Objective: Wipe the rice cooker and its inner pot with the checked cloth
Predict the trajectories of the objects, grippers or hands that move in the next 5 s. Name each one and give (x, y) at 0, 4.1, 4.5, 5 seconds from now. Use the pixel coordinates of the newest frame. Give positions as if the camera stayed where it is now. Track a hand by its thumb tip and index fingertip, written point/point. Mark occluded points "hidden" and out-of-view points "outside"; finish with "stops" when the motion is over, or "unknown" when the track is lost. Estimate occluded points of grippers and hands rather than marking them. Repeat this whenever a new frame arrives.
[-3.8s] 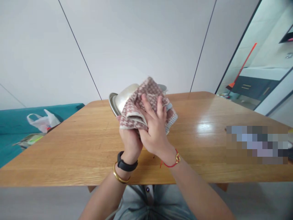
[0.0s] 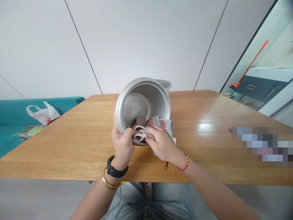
checked cloth: (152, 130) (201, 103) (161, 118) (153, 129)
silver inner pot: (142, 110) hidden (197, 99) (197, 99)
white rice cooker: (165, 87) (142, 102) (146, 111) (146, 113)
left hand: (133, 129)/(127, 122) (127, 94)/(125, 88) (130, 107)/(129, 94) (126, 109)/(126, 95)
right hand: (146, 137)/(140, 135) (168, 128)/(158, 120) (151, 129)/(152, 131) (141, 158)/(143, 131)

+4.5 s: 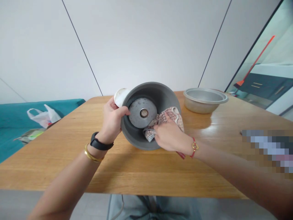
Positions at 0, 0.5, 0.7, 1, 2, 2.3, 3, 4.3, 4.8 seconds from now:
checked cloth: (166, 122) (157, 135) (169, 105) (173, 91) (166, 83) (148, 97) (206, 99) (182, 132) (201, 120)
white rice cooker: (149, 115) (148, 117) (147, 116) (149, 115) (153, 117) (158, 116) (155, 113) (155, 111) (163, 105)
left hand: (131, 111)/(130, 97) (127, 114)/(126, 98) (128, 114)/(127, 97) (128, 112)/(127, 97) (133, 114)/(127, 99) (137, 113)/(132, 98) (135, 100)/(132, 97) (139, 119)/(139, 105) (166, 92)/(151, 94)
right hand: (155, 134)/(156, 136) (145, 168)/(145, 136) (165, 125)/(161, 111) (163, 107)/(156, 107) (159, 94)/(159, 80) (139, 106)/(136, 101) (212, 97)/(205, 83) (186, 127)/(184, 123) (205, 120)/(205, 116)

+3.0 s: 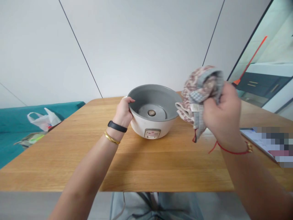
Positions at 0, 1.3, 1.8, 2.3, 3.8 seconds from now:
checked cloth: (201, 98) (179, 128) (198, 117) (179, 83) (192, 84)
white rice cooker: (154, 112) (154, 111) (161, 106) (160, 92) (139, 97)
left hand: (134, 100)/(132, 98) (139, 118)/(138, 105) (164, 93)/(150, 94) (138, 85)/(140, 87) (107, 106)/(112, 105)
right hand: (205, 96)/(199, 83) (184, 125)/(181, 121) (201, 118)/(201, 114) (157, 106)/(149, 98) (191, 88)/(188, 77)

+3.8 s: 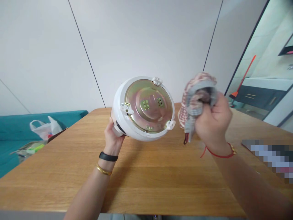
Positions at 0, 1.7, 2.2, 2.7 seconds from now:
checked cloth: (197, 103) hidden (187, 130) (193, 157)
white rice cooker: (144, 109) (155, 123) stops
left hand: (114, 117)/(118, 117) (132, 119)/(125, 97) (126, 115)/(122, 107) (129, 130)/(125, 126)

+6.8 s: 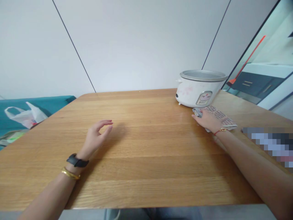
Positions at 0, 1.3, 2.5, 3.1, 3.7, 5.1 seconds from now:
left hand: (112, 126)/(112, 124) (110, 124)/(112, 127) (112, 126)/(112, 131) (112, 126)/(112, 130) stops

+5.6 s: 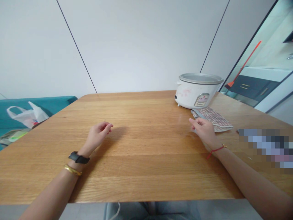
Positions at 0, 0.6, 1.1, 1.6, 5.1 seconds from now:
checked cloth: (213, 119) (213, 119) (213, 119) (213, 119) (205, 119)
right hand: (189, 119)/(194, 128) (190, 119)/(194, 128) (190, 118)/(195, 128) (189, 118)/(194, 128) (198, 116)/(202, 120)

